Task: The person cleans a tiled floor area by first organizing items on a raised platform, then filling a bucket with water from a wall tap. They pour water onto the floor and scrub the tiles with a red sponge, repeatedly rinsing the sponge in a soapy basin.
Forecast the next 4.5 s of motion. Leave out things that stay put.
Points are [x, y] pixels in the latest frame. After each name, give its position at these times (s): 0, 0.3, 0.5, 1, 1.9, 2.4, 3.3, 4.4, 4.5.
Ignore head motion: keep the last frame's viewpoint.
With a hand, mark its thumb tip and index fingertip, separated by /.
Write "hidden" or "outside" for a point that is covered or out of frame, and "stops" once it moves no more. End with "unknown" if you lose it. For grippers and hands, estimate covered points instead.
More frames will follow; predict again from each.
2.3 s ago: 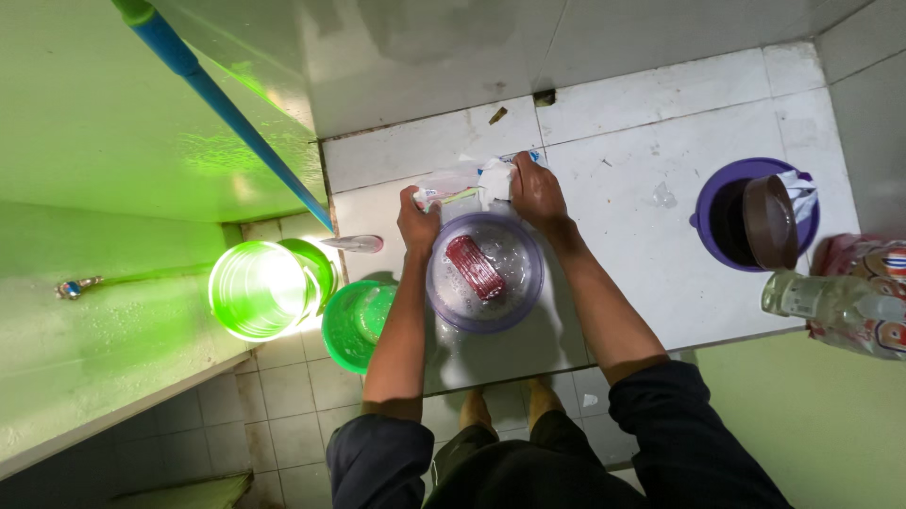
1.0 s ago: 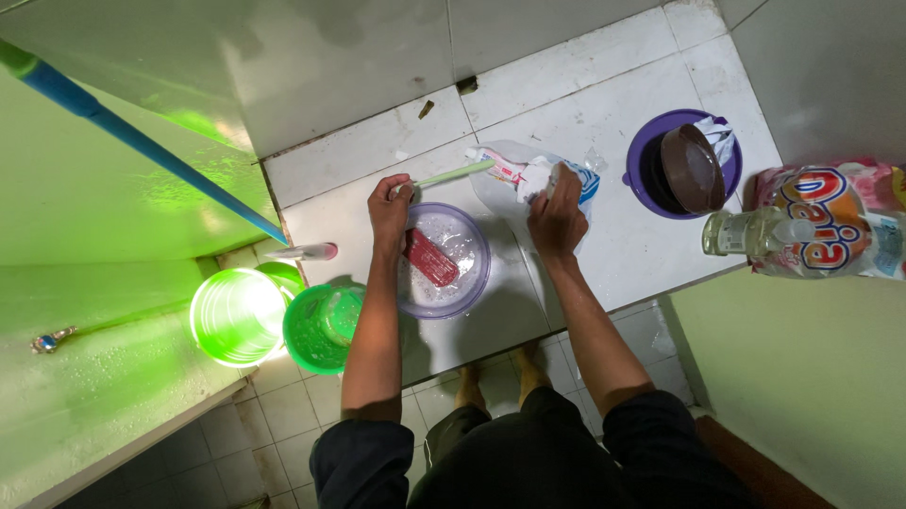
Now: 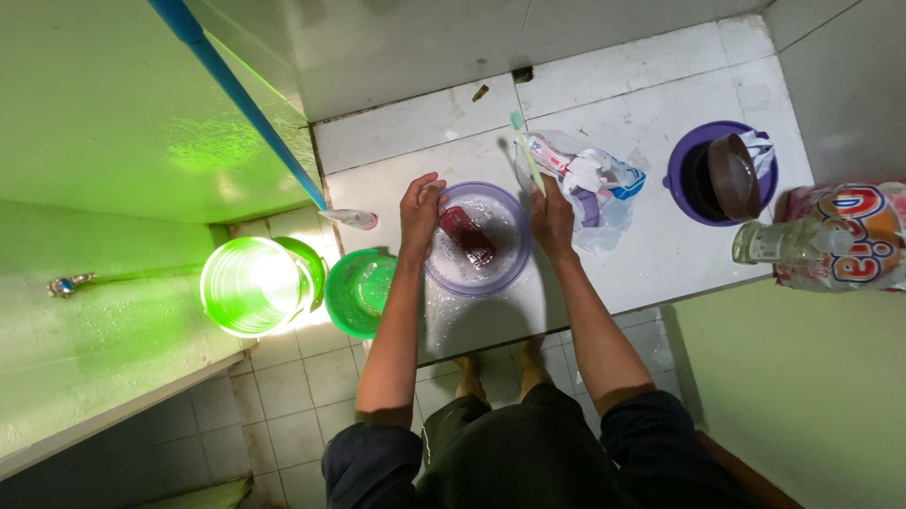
white plastic bag with blue logo: [587, 184] [601, 182] [602, 184] [595, 195] [596, 192] [588, 193] [591, 189] [603, 198] [604, 196]
light green toothbrush: [528, 153] [574, 154] [611, 137] [598, 165] [627, 139] [701, 181] [682, 224] [646, 175] [618, 187]
crumpled white and purple wrapper: [585, 187] [585, 187] [585, 187] [585, 187] [585, 187] [661, 196] [638, 210] [618, 209] [623, 221]
left hand: [436, 184]/[438, 173] [535, 188]/[533, 178] [578, 193]/[555, 174] [560, 214]/[562, 208] [584, 205]/[582, 191] [614, 223]/[595, 209] [587, 213]/[596, 221] [622, 260]/[615, 239] [612, 254]/[611, 233]
right hand: [538, 189]/[537, 177] [600, 183]/[597, 167] [620, 172]/[617, 162] [614, 188]/[620, 166] [618, 170]/[612, 181] [658, 202]/[644, 209] [640, 218]/[626, 214] [619, 202]/[622, 203] [626, 217]/[624, 208]

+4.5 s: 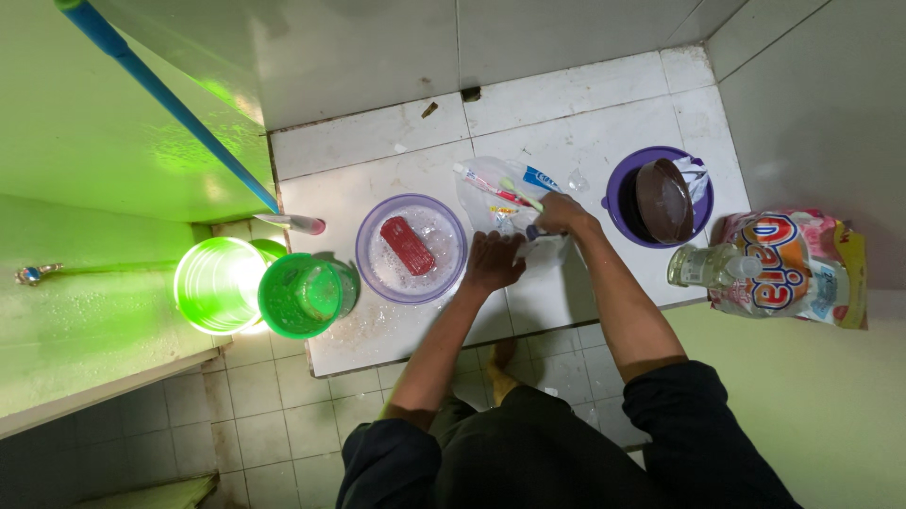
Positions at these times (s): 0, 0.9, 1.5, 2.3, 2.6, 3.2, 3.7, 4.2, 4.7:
white plastic bag with blue logo: [512, 205] [506, 200] [531, 210] [527, 195] [533, 193] [532, 180] [525, 175] [509, 173] [515, 192]
light green toothbrush: [521, 197] [512, 190] [503, 184] stops
crumpled white and purple packet: [692, 177] [692, 177] [692, 177] [692, 177] [678, 152] [700, 148] [651, 162] [533, 174] [539, 201]
brown oval dish: [664, 201] [664, 201] [664, 201] [670, 171] [644, 183] [658, 182] stops
left hand: [521, 261]/[520, 241] [383, 165]/[377, 156] [488, 178]/[490, 152] [486, 132]/[482, 140] [518, 132]/[514, 137] [531, 176]/[514, 157] [544, 211]/[539, 200] [504, 234]/[524, 208] [540, 226]/[555, 207]
right hand: [542, 225]/[544, 217] [479, 177]/[483, 178] [594, 182]/[599, 177] [669, 187]/[678, 173] [686, 168]/[713, 144] [717, 159]/[727, 151] [668, 170]/[668, 155] [546, 179]/[543, 168] [624, 240]/[637, 221]

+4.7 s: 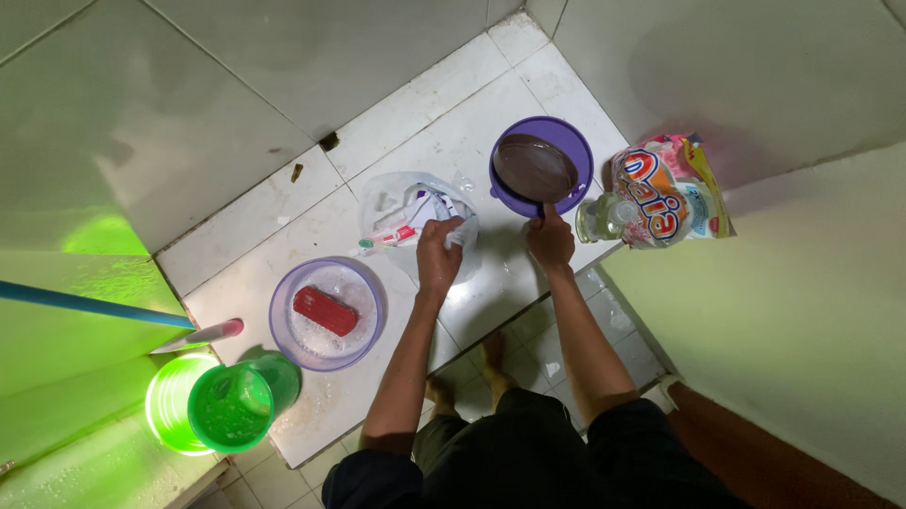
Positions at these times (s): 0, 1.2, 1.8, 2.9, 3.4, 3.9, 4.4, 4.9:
white plastic bag with blue logo: [418, 222] [438, 228] [443, 231] [474, 216] [534, 245] [566, 247] [608, 233] [647, 205]
clear bottle with grey cap: [604, 218] [604, 218] [604, 218] [604, 218] [604, 218] [637, 210] [689, 255] [696, 288]
left hand: [454, 243]/[459, 220] [403, 238]/[391, 218] [393, 226]/[386, 242] [467, 235]/[465, 221] [540, 241]/[565, 218] [611, 242]/[640, 241] [691, 209]/[729, 208] [746, 187]/[791, 184]
right hand: [538, 221]/[543, 199] [539, 205]/[539, 202] [472, 265]/[476, 253] [492, 232]/[480, 220] [558, 231]/[566, 222] [641, 216]/[667, 187] [704, 267]/[730, 255] [749, 330]/[765, 310]

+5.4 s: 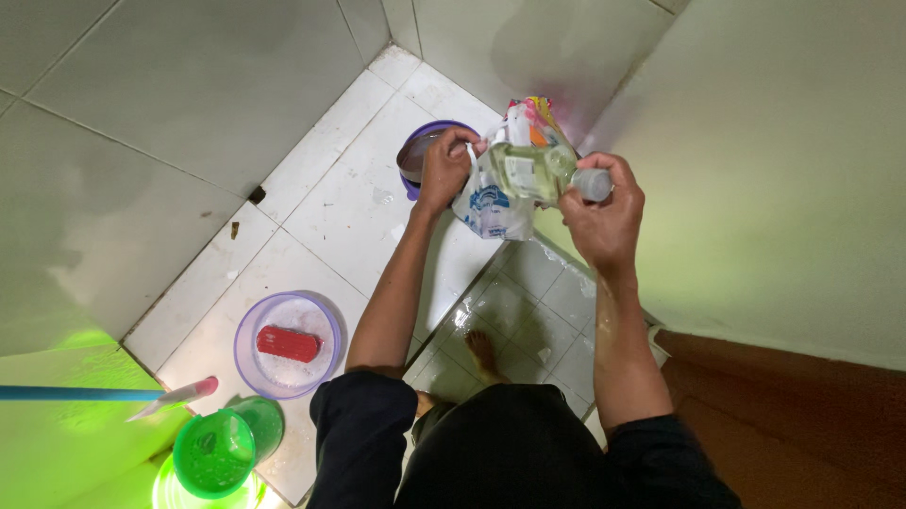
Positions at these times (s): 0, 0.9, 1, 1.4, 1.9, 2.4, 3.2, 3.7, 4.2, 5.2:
white plastic bag with blue logo: [491, 198] [475, 182] [477, 183] [496, 166] [484, 185] [484, 185] [484, 185] [472, 202] [479, 195] [469, 198]
clear bottle with grey cap: [542, 174] [507, 222] [490, 237] [478, 212] [439, 227] stops
small white paper scrap: [394, 241] [394, 241] [394, 241] [394, 241] [394, 241] [394, 241] [361, 259] [441, 155] [460, 118] hidden
left hand: [481, 147]/[477, 146] [447, 153]/[452, 143] [477, 142]/[486, 133] [475, 171]/[493, 149] [351, 257]/[355, 246] [334, 309]/[336, 299] [285, 346]/[285, 333] [413, 192]/[414, 179] [473, 185]/[474, 176] [424, 169]/[420, 148]
right hand: [568, 193]/[576, 171] [519, 219]/[520, 204] [501, 236]/[502, 220] [470, 207]/[481, 184] [432, 225]/[436, 207] [421, 232]/[425, 197] [366, 261]/[368, 253] [450, 164]/[455, 161] [464, 125]/[457, 131] [450, 170]/[452, 168]

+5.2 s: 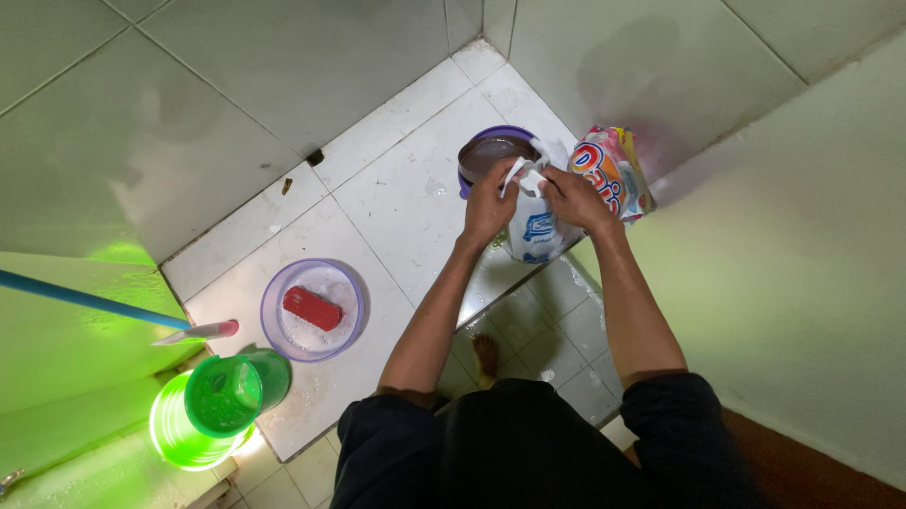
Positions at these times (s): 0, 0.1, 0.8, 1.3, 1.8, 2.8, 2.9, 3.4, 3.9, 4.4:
left hand: [518, 177]/[520, 156] [519, 179]/[518, 156] [338, 261]/[340, 250] [326, 237]/[326, 229] [356, 211]/[352, 200] [380, 226]/[378, 225] [388, 240]/[387, 240] [457, 337]/[456, 335] [535, 392]/[534, 388] [553, 376]/[551, 376]
right hand: [541, 184]/[541, 182] [542, 190]/[544, 189] [401, 218]/[396, 209] [427, 214]/[437, 204] [419, 205]/[426, 200] [425, 247]/[424, 242] [432, 252]/[430, 250] [495, 331]/[494, 323] [577, 377]/[573, 373] [582, 349]/[578, 337]

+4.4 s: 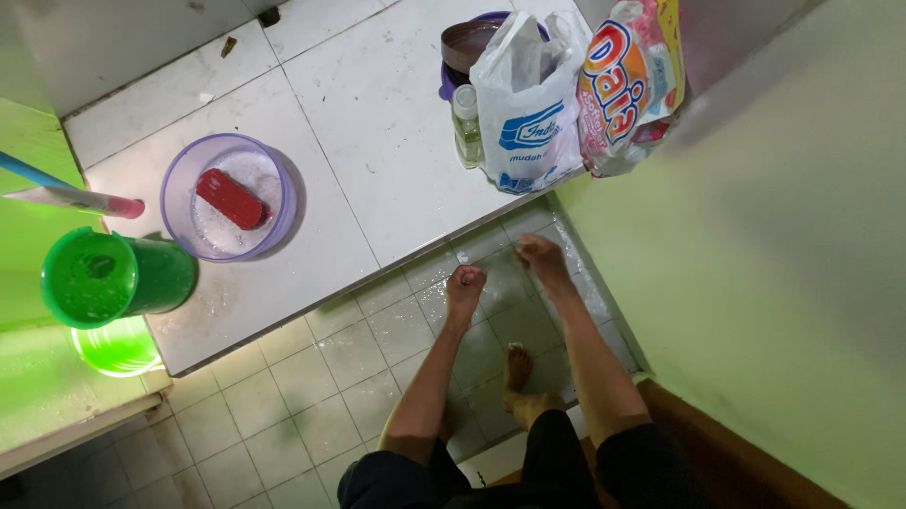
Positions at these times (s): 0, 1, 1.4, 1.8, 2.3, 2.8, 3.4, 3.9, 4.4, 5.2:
white plastic bag with blue logo: [528, 110] [528, 110] [528, 110] [528, 110] [528, 110] [528, 110] [528, 110] [528, 110] [528, 110] [484, 118]
pale tube with pink cap: [82, 201] [82, 201] [82, 201] [82, 201] [82, 201] [82, 201] [98, 168] [74, 156] [231, 61] outside
red scrub brush: [232, 198] [232, 198] [232, 198] [232, 198] [218, 152] [170, 160] [195, 171] stops
left hand: [484, 272]/[482, 272] [333, 246]/[343, 241] [155, 223]/[162, 214] [201, 223]/[186, 218] [123, 258]/[130, 272] [75, 250]/[62, 243] [56, 207]/[54, 198] [15, 157]/[24, 150] [238, 53]/[252, 49] [442, 15]/[440, 11]
right hand: [520, 249]/[520, 239] [407, 239]/[400, 231] [254, 210]/[249, 201] [218, 181]/[217, 168] [186, 165]/[165, 145] [105, 162]/[97, 147] [65, 167]/[64, 158] [42, 150]/[47, 145] [219, 41]/[227, 38] outside

